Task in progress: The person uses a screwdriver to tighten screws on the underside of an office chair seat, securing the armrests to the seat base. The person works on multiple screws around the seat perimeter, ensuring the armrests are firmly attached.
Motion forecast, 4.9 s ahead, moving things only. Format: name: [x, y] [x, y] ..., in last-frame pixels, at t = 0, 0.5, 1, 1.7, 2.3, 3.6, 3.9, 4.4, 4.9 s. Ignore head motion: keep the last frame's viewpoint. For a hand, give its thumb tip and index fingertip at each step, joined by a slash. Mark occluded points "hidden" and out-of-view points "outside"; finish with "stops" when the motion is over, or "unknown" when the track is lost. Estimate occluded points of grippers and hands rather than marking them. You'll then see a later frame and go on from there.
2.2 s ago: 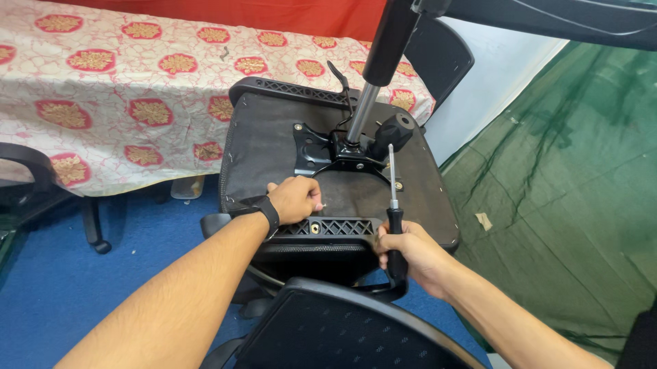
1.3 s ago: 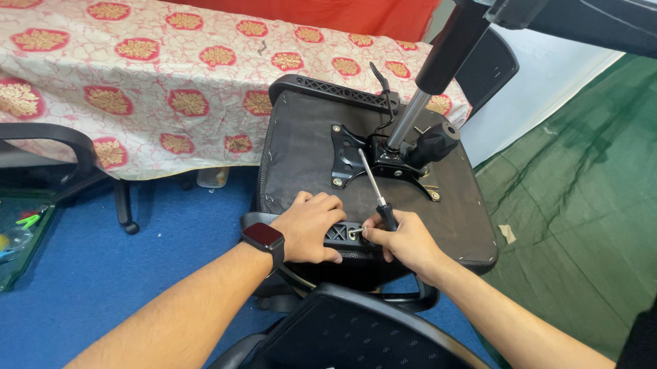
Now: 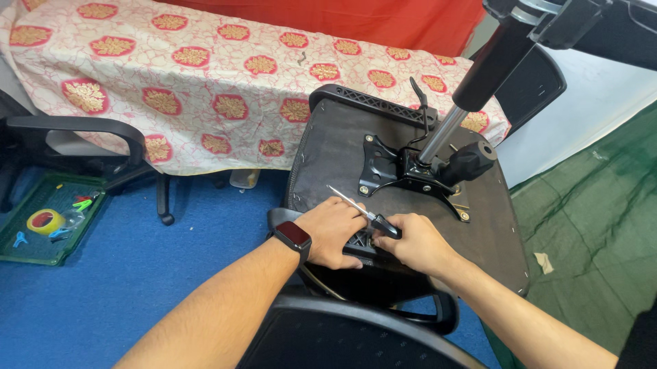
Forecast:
black-handled screwdriver: [374, 219] [376, 214] [376, 213] [424, 205] [425, 226] [420, 223] [416, 221] [408, 218] [407, 218]
left hand: [358, 265]/[361, 227] [364, 258]/[362, 230] [374, 250]/[373, 228] [365, 257]/[370, 233] [364, 257]/[368, 232] [368, 259]/[368, 232] [368, 259]/[368, 233] [363, 270]/[368, 226] [347, 273]/[362, 224]
right hand: [378, 243]/[379, 241] [377, 241]/[381, 243] [374, 237]/[378, 231] [438, 207]/[445, 196] [438, 224]/[444, 217] [428, 221]/[440, 205] [427, 216]/[441, 197] [421, 210]/[434, 189] [419, 203]/[439, 193]

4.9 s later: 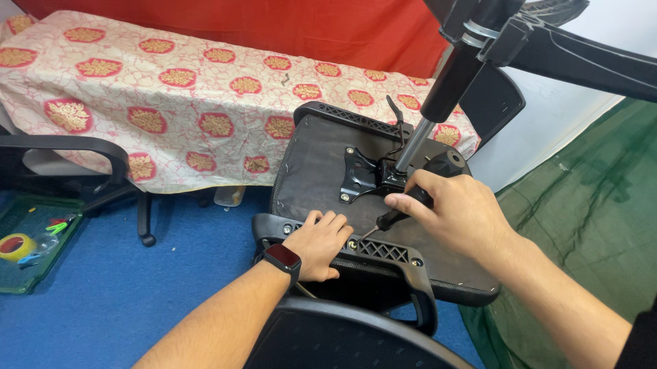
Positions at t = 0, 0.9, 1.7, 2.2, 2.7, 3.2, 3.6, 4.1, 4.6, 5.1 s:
black-handled screwdriver: [387, 219] [382, 220] [381, 213] [380, 216] [382, 216] [381, 215] [380, 220] [376, 222] [371, 220] [373, 216]
left hand: [335, 277]/[348, 229] [335, 277]/[348, 229] [336, 278]/[348, 231] [341, 279]/[349, 231] [351, 264]/[348, 231] [351, 260]/[352, 231] [351, 247]/[353, 235] [349, 248]/[352, 240] [350, 266]/[353, 234] [349, 265]/[351, 234]
right hand: [396, 204]/[415, 195] [387, 203]/[404, 198] [388, 195]/[395, 176] [385, 194]/[389, 181] [397, 197]/[397, 182] [391, 193]/[400, 182] [384, 199]/[401, 199] [376, 203]/[394, 200] [369, 208]/[376, 194] [380, 209]/[377, 188]

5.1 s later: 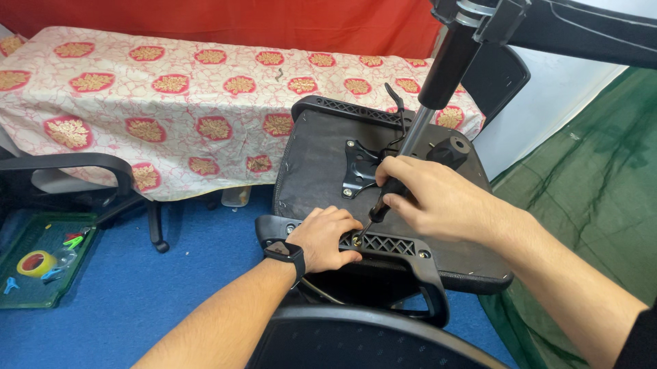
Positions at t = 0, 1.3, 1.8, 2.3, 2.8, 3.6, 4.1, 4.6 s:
right hand: [386, 202]/[382, 182] [374, 202]/[395, 187] [388, 202]/[393, 183] [397, 201]/[398, 172] [385, 200]/[408, 187] [399, 200]/[406, 176] [388, 200]/[410, 187] [384, 200]/[404, 185]

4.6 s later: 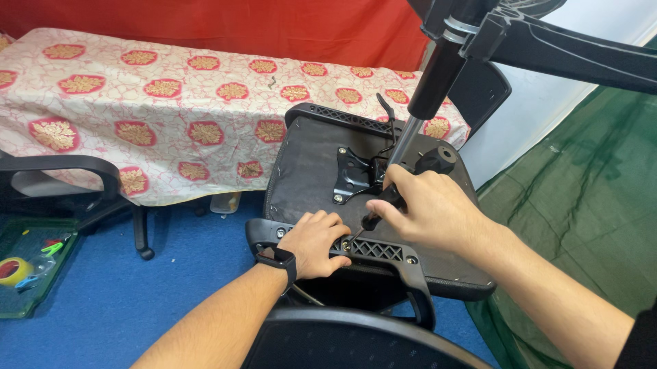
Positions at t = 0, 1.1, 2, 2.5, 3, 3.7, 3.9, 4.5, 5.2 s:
left hand: [348, 265]/[348, 232] [348, 265]/[347, 233] [349, 265]/[347, 233] [348, 264]/[347, 233] [349, 265]/[346, 233] [349, 265]/[348, 233] [349, 264]/[348, 232] [350, 263]/[348, 231] [321, 253]/[313, 225]
right hand: [373, 207]/[393, 193] [387, 199]/[390, 178] [373, 209]/[374, 189] [381, 205]/[378, 182] [366, 203]/[384, 196] [372, 195]/[386, 182] [378, 202]/[378, 181] [380, 200]/[384, 176] [379, 210]/[382, 174]

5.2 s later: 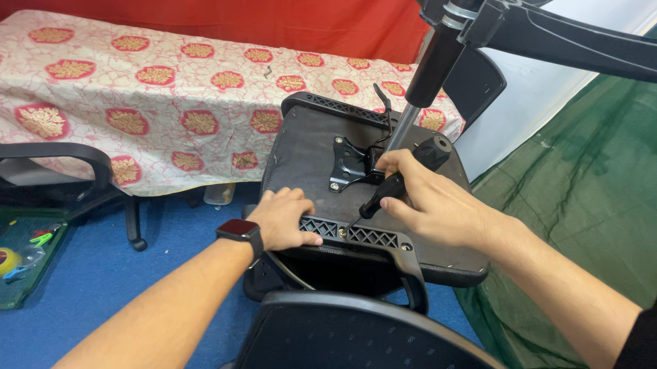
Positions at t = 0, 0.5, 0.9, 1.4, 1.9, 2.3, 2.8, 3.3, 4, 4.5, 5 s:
black-handled screwdriver: [373, 206] [373, 209] [373, 210] [357, 195] [320, 194] [299, 188] [291, 182] [284, 178] stops
left hand: [319, 243]/[311, 216] [292, 244]/[271, 211] [282, 241]/[262, 212] [267, 210]/[250, 208] [269, 208]/[284, 253] [264, 212]/[285, 232] [267, 211]/[286, 237] [271, 209]/[289, 240] stops
right hand: [379, 198]/[381, 162] [375, 196]/[409, 192] [384, 201]/[396, 189] [370, 185]/[386, 172] [329, 188]/[343, 172] [305, 179]/[318, 166] [299, 168]/[305, 140] [279, 157]/[282, 133] [290, 155]/[299, 142] [293, 155]/[301, 142] [280, 158]/[283, 136]

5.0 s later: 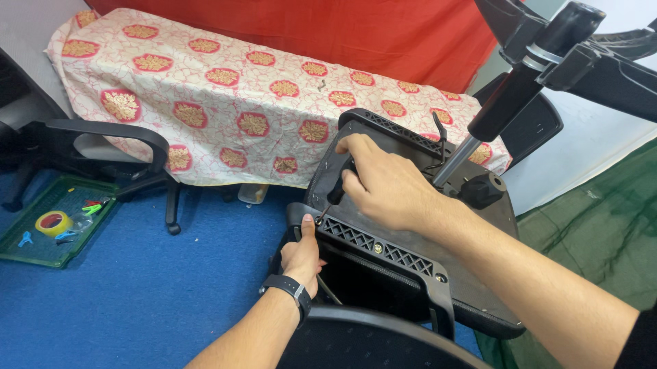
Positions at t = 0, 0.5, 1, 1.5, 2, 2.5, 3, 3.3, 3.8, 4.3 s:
right hand: [338, 172]/[340, 150] [334, 170]/[339, 152] [341, 174]/[359, 165] [336, 169]/[354, 161] [337, 172]/[363, 165] [330, 177]/[351, 165] [336, 170]/[347, 160] [343, 169]/[362, 163] [332, 178]/[356, 170] [335, 185]/[346, 171]

